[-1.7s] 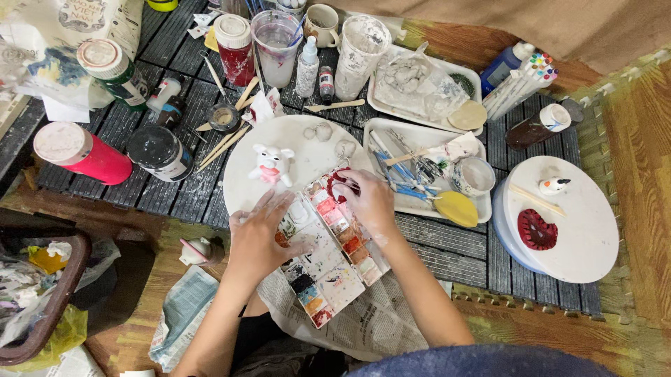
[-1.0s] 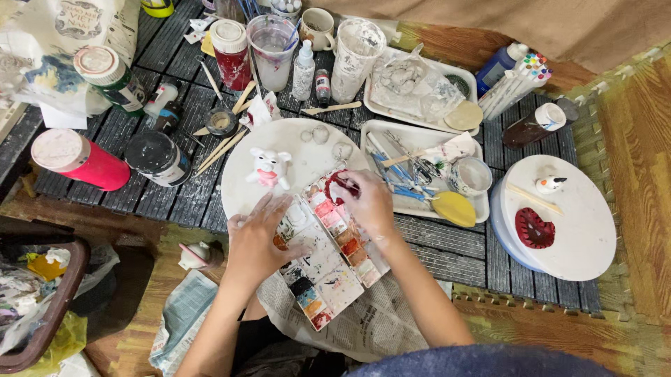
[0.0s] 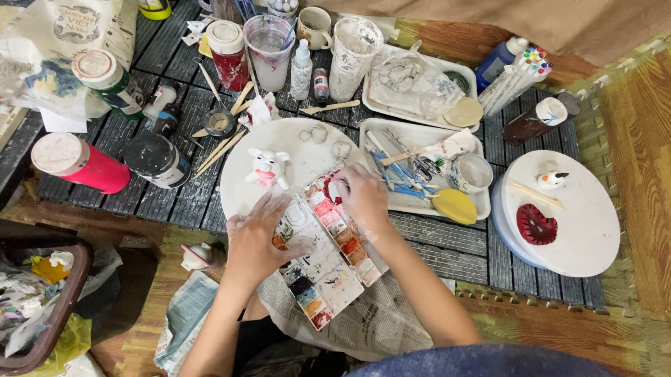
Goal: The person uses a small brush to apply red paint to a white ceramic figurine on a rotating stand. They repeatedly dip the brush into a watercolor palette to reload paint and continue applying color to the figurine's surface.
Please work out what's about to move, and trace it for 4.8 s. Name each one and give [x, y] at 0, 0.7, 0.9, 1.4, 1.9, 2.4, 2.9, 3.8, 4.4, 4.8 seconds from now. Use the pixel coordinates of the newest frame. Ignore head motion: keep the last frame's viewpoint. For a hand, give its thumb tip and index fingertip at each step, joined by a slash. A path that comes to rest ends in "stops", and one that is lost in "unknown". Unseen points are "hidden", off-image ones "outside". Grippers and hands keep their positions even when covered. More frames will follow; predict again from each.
right hand: [337, 181]/[338, 178] [341, 190]/[347, 183] [341, 186]/[348, 185] [354, 184]/[353, 179] [348, 207]/[352, 201] [339, 201]/[340, 196] [338, 197]/[342, 192] [334, 189]/[338, 188] [338, 200]/[338, 194] [342, 201]/[344, 187]

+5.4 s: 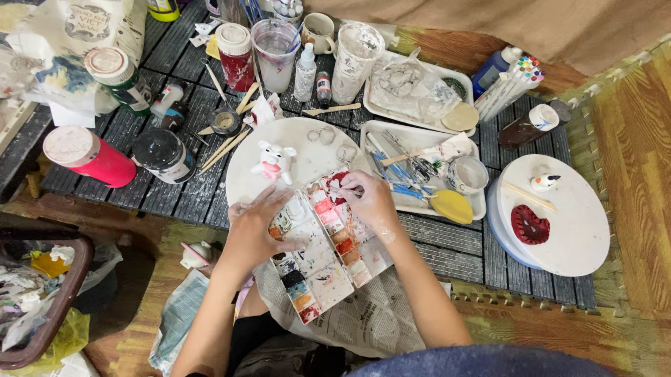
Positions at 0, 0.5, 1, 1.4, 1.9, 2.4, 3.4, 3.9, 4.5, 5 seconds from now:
right hand: [339, 191]/[345, 183] [341, 186]/[348, 180] [337, 192]/[345, 187] [347, 187]/[352, 183] [352, 183]/[359, 175] [337, 178]/[338, 174] [336, 177]/[350, 169] [344, 171]/[351, 168] [347, 183]/[344, 172] [351, 186]/[348, 176]

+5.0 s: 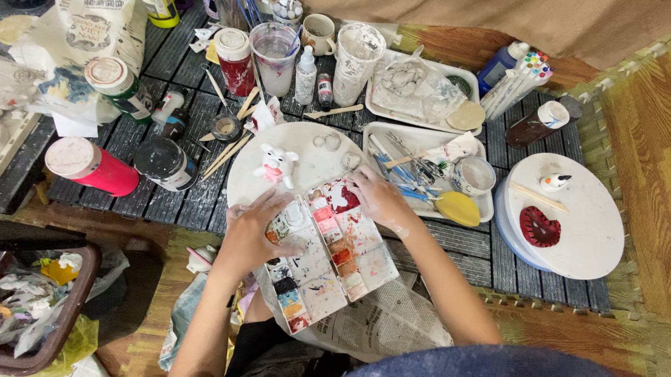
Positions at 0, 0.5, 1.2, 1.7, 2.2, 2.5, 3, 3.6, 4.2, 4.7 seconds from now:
white folding paint palette: [321, 251] [314, 254] [294, 252] [289, 253] [292, 252] [293, 252] [293, 250] [298, 250] stops
left hand: [299, 256]/[286, 200] [288, 253]/[287, 195] [293, 258]/[289, 187] [286, 259]/[289, 189] [285, 260]/[290, 190] [285, 258]/[291, 190] [285, 257]/[292, 187] [289, 257]/[295, 187] stops
right hand: [352, 190]/[350, 179] [347, 196]/[349, 189] [345, 211]/[345, 198] [345, 207]/[342, 196] [350, 208]/[347, 201] [344, 209]/[346, 203] [351, 213]/[345, 193] [347, 214]/[349, 194] [351, 206]/[354, 194] [352, 208]/[356, 193]

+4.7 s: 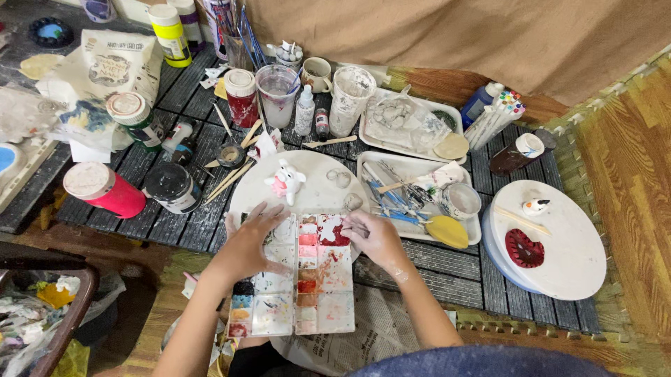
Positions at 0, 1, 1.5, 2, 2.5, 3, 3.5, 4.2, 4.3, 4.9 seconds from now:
white folding paint palette: [294, 272] [322, 269] [316, 273] stops
left hand: [286, 278]/[289, 211] [302, 269]/[290, 227] [300, 262]/[288, 225] stops
right hand: [345, 231]/[348, 218] [367, 251]/[362, 245] [368, 248]/[359, 246] [345, 225]/[347, 218] [344, 216]/[348, 211] [349, 213]/[350, 212] [337, 218]/[343, 218] [339, 223]/[346, 217] [337, 217]/[343, 216] [341, 213]/[346, 208]

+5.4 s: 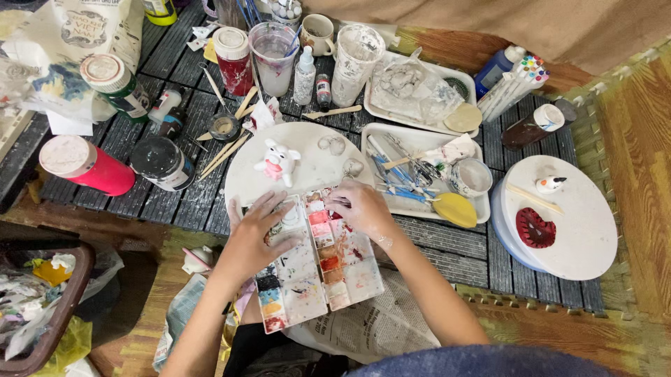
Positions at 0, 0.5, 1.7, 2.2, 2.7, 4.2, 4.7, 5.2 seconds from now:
white folding paint palette: [313, 256] [309, 257] [359, 222] [367, 203] [369, 205] [370, 213] stops
left hand: [298, 243]/[291, 207] [294, 245]/[291, 206] [319, 240]/[317, 224] [335, 240]/[329, 216] [337, 240]/[321, 216] [333, 246]/[319, 217] [332, 245]/[320, 210] [333, 246]/[320, 210]
right hand: [329, 206]/[331, 200] [351, 227]/[352, 219] [347, 210]/[351, 199] [354, 197]/[359, 183] [349, 193]/[356, 182] [343, 186]/[351, 180] [339, 187]/[346, 180] [329, 193]/[340, 189]

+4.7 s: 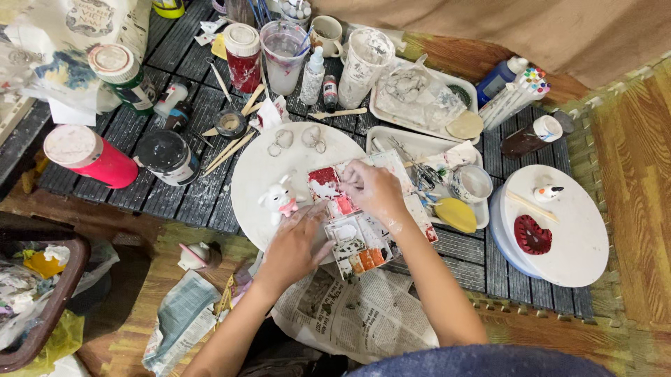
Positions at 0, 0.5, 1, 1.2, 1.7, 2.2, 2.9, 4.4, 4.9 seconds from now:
right hand: [341, 186]/[349, 180] [331, 193]/[342, 189] [333, 190]/[343, 182] [335, 183]/[342, 176] [333, 186]/[343, 167] [320, 181]/[324, 174] [319, 183]/[328, 179] [338, 181]/[343, 175] [335, 181]/[335, 178]

